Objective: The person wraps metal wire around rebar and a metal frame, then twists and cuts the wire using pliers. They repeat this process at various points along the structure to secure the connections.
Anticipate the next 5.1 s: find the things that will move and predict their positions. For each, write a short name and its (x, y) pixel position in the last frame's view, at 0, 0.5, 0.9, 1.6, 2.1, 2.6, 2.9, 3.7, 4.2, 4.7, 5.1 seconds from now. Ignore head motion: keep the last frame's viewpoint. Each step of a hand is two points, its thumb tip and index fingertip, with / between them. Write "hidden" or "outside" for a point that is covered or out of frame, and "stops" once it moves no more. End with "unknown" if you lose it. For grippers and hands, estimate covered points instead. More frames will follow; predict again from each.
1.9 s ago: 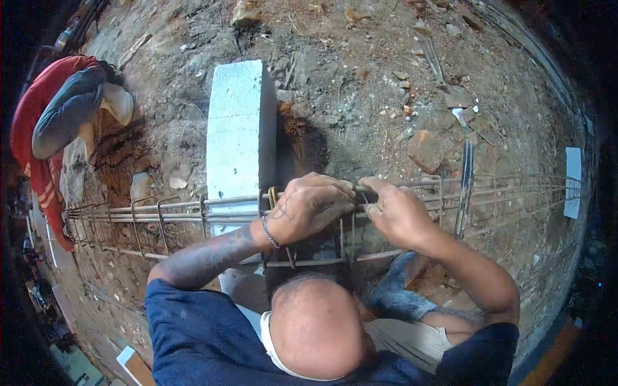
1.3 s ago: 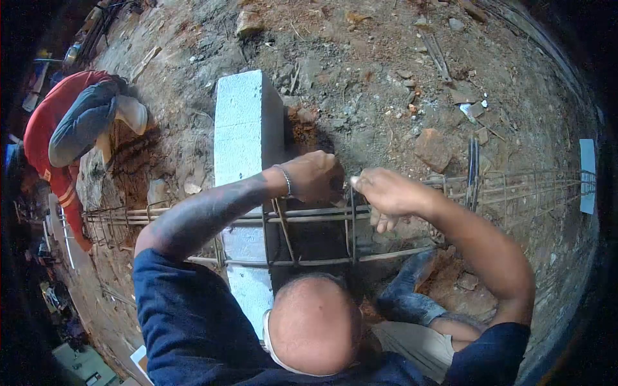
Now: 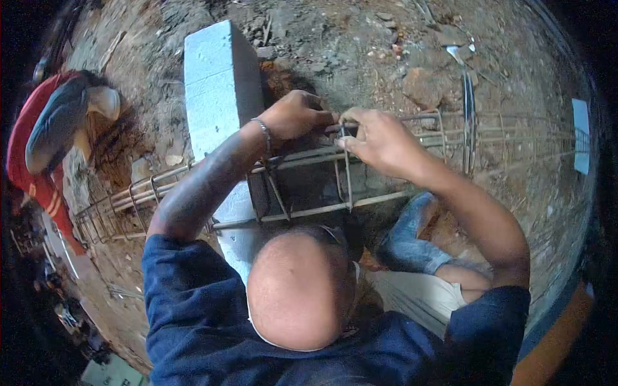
thin metal tie wire: (338, 125) (344, 123) (338, 124) (326, 126) (328, 121) (333, 121) (330, 117) (323, 106) (331, 121) (344, 120) (336, 116)
left hand: (328, 121)/(322, 126) (337, 125)/(329, 121) (325, 126)/(320, 128) (324, 130)/(323, 127) (329, 116)/(322, 114) (336, 116)/(319, 115) (330, 113)/(320, 111) (329, 110)/(316, 111) (325, 106)/(316, 106) (335, 125)/(327, 117) (322, 123)/(335, 115)
right hand: (345, 142)/(351, 128) (347, 138)/(351, 130) (340, 134)/(340, 116) (336, 129)/(346, 119) (333, 130)/(341, 119) (345, 142)/(353, 139) (347, 109)/(348, 103) (319, 89)/(304, 84) (342, 125)/(340, 116) (349, 108)/(349, 107) (426, 72)/(436, 69)

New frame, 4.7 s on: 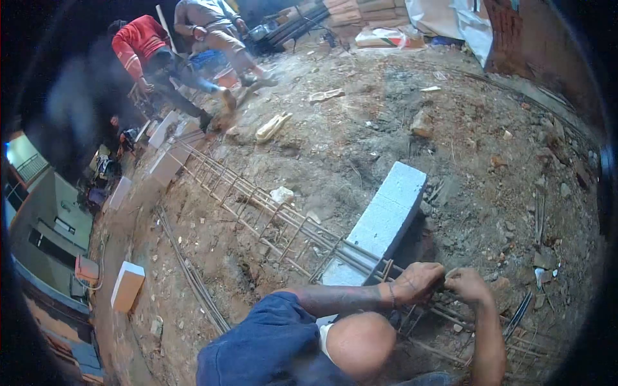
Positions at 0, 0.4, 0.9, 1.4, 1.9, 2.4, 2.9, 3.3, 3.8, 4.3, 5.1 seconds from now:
long-handled metal pliers: (516, 318) (511, 322) (506, 326) (518, 260) (471, 217) (456, 226) (458, 227) (462, 230) (463, 234) (465, 232) (467, 225)
left hand: (438, 283)/(438, 276) (432, 277)/(441, 277) (435, 275)/(438, 268) (463, 239)/(467, 236) (470, 223)/(472, 233) (471, 234)/(475, 243) (468, 231)/(470, 241) (470, 229)/(470, 242) (470, 232)/(470, 243) (467, 221)/(475, 231) (472, 242)/(471, 244)
right hand: (449, 279)/(449, 278) (503, 278)/(511, 279) (495, 331)/(509, 332) (527, 257)/(525, 259) (460, 208)/(469, 212) (451, 222)/(461, 226) (458, 220)/(475, 209) (467, 208)/(478, 206) (473, 209)/(488, 205) (473, 183)/(471, 204) (469, 177)/(475, 195)

